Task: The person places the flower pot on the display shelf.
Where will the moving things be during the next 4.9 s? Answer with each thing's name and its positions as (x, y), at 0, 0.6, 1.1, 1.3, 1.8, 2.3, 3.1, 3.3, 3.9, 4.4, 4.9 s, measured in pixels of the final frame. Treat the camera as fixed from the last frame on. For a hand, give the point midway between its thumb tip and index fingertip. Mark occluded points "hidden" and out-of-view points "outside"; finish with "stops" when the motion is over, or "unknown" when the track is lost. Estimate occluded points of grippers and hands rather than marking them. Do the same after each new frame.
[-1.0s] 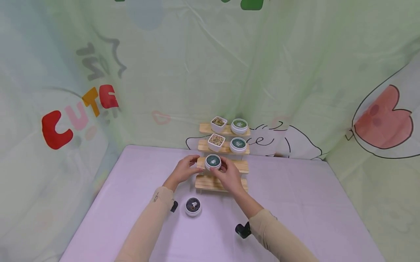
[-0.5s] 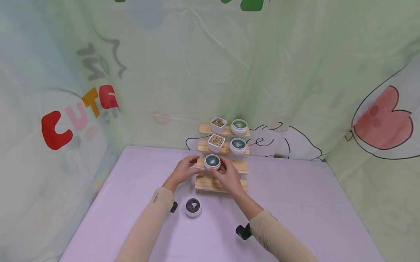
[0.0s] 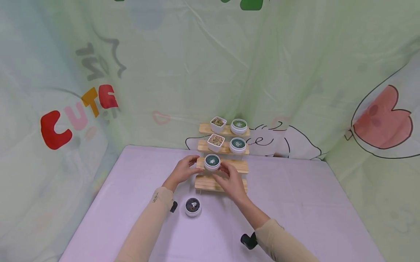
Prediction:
round white pot with dark purple succulent: (192, 207) (192, 207) (192, 207) (192, 207) (192, 207) (192, 207) (192, 207) (193, 207) (193, 206) (205, 196) (221, 182)
right hand: (227, 169) (226, 180) (225, 189) (223, 192) (216, 202) (209, 205) (206, 207) (205, 207) (205, 207) (216, 197) (233, 184)

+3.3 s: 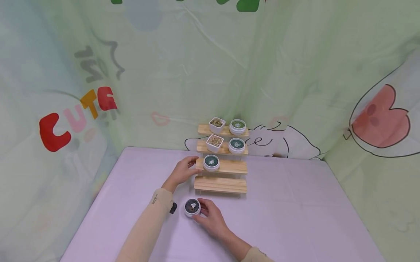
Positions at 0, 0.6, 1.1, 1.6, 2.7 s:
round white pot with dark purple succulent: (192, 207) (193, 207) (205, 196) (220, 183) (232, 165)
right hand: (205, 208) (205, 208) (216, 197) (232, 184) (244, 166)

